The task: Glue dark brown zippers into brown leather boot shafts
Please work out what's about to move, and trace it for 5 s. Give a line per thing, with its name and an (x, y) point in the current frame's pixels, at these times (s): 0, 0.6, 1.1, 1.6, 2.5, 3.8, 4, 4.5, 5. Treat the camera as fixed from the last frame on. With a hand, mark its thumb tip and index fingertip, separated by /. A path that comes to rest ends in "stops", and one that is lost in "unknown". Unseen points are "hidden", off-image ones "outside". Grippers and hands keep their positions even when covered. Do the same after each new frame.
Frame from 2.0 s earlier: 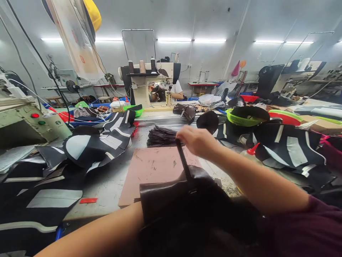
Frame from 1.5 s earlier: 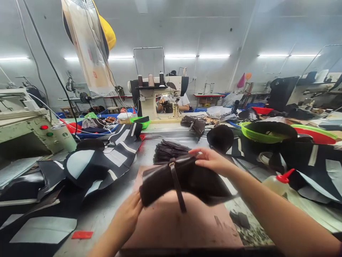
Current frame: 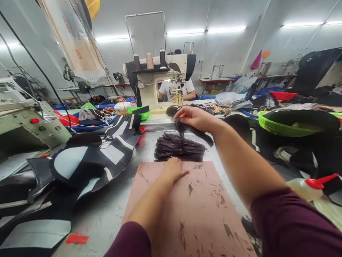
dark brown zipper: (181, 134) (178, 237) (207, 228) (199, 226) (201, 230) (198, 226) stops
brown leather boot shaft with black and white lining: (85, 163) (85, 163) (85, 163) (85, 163) (85, 163) outside outside outside outside
left hand: (188, 172)/(182, 164) (157, 223)/(161, 218) (186, 233)/(185, 241) (160, 230)/(158, 244) (156, 207)/(151, 206) outside outside outside outside
right hand: (180, 125)/(174, 125) (203, 240)/(192, 237) outside/(194, 237) (199, 255)/(192, 231) outside/(174, 239) outside outside outside outside

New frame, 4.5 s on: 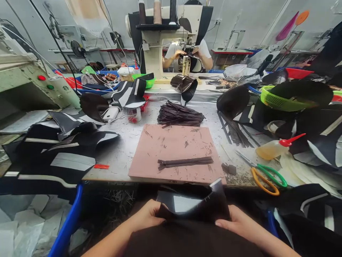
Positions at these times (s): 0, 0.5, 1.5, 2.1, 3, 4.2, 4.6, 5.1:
brown leather boot shaft with black and white lining: (192, 206) (188, 199) (176, 173) (178, 174) (185, 170) (191, 165) (191, 165) (186, 167)
left hand: (174, 224)/(175, 226) (174, 206)/(180, 205) (161, 173)/(164, 173) (162, 171)/(165, 172) (175, 178)/(174, 165) (189, 184)/(186, 170) (188, 186)/(191, 167) (200, 187)/(200, 166)
right hand: (214, 221)/(207, 223) (185, 185)/(187, 187) (174, 166)/(177, 169) (174, 166)/(179, 168) (187, 162)/(191, 165) (197, 156)/(199, 155) (200, 157)/(201, 157) (202, 158)/(203, 157)

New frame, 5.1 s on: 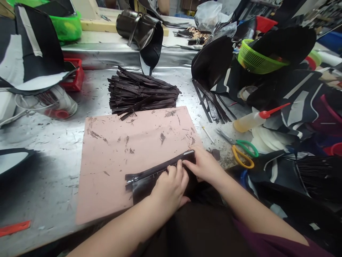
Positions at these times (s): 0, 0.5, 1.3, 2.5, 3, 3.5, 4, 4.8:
dark brown zipper: (159, 168) (160, 168) (158, 168) (157, 170) (147, 175) (147, 175) (146, 177) (153, 192)
brown leather boot shaft with black and white lining: (168, 182) (168, 182) (164, 186) (162, 186) (175, 179) (178, 178) (178, 179) (188, 193)
scissors with green and yellow handles: (240, 149) (240, 149) (232, 146) (223, 194) (242, 152) stops
small dark zipper offcut: hidden hidden hidden (196, 145) (196, 145) (199, 144) (212, 152) hidden
left hand: (189, 199)/(184, 169) (192, 196)/(184, 173) (194, 173)/(189, 156) (191, 177)/(193, 159) (186, 166)/(181, 154) (185, 164)/(180, 157) (185, 165)/(181, 159) (194, 171)/(199, 167)
right hand: (185, 159)/(186, 157) (190, 154)/(193, 157) (247, 154)/(241, 139) (215, 183)/(206, 182) (216, 147)/(211, 142) (208, 152)/(201, 147) (218, 152)/(214, 151) (202, 163)/(199, 166)

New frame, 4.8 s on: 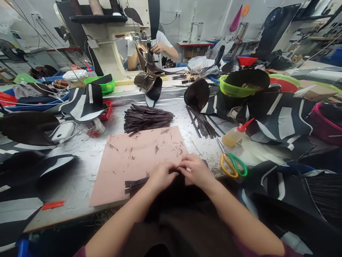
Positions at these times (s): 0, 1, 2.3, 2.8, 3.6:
dark brown zipper: (142, 183) (137, 186) (152, 176) (129, 191) hidden
brown leather boot shaft with black and white lining: (168, 189) (169, 214) (150, 164) (148, 164) (148, 173)
left hand: (175, 173)/(180, 170) (172, 207)/(175, 196) (140, 189)/(141, 187) (132, 182)/(129, 182) (130, 208)/(132, 201)
right hand: (180, 166)/(178, 168) (180, 216)/(176, 216) (170, 176)/(175, 174) (130, 189)/(134, 189) (130, 183)/(136, 181)

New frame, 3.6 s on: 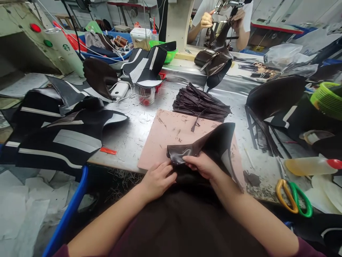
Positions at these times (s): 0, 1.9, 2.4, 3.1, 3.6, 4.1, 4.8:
dark brown zipper: hidden (183, 168) (191, 168) (185, 164) (193, 167) (194, 168) (186, 164)
brown leather boot shaft with black and white lining: (203, 157) (208, 163) (211, 162) (204, 162) (205, 162) (208, 161) (203, 156)
left hand: (174, 179)/(176, 174) (177, 178)/(180, 166) (185, 185)/(186, 170) (184, 179)/(193, 171) (188, 179)/(191, 170) (191, 178)/(195, 171) (206, 179)/(210, 169)

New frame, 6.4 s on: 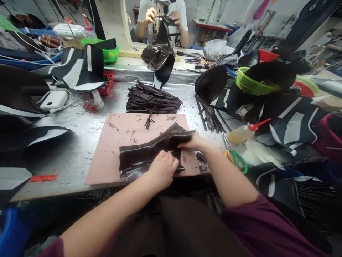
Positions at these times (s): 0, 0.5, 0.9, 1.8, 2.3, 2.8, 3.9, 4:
dark brown zipper: (144, 166) (142, 166) (153, 166) (147, 168) stops
thin white marking pen: hidden hidden (224, 120) (158, 163) (157, 164) (157, 164) (162, 159) (162, 159)
left hand: (172, 178)/(174, 160) (171, 181)/(173, 163) (146, 184)/(149, 175) stops
right hand: (178, 147)/(176, 137) (191, 143)/(192, 139) (213, 128)/(216, 130) (148, 164)/(148, 167) (148, 164)/(148, 167) (148, 165)/(148, 169) (151, 159)/(152, 164) (151, 160)/(153, 165)

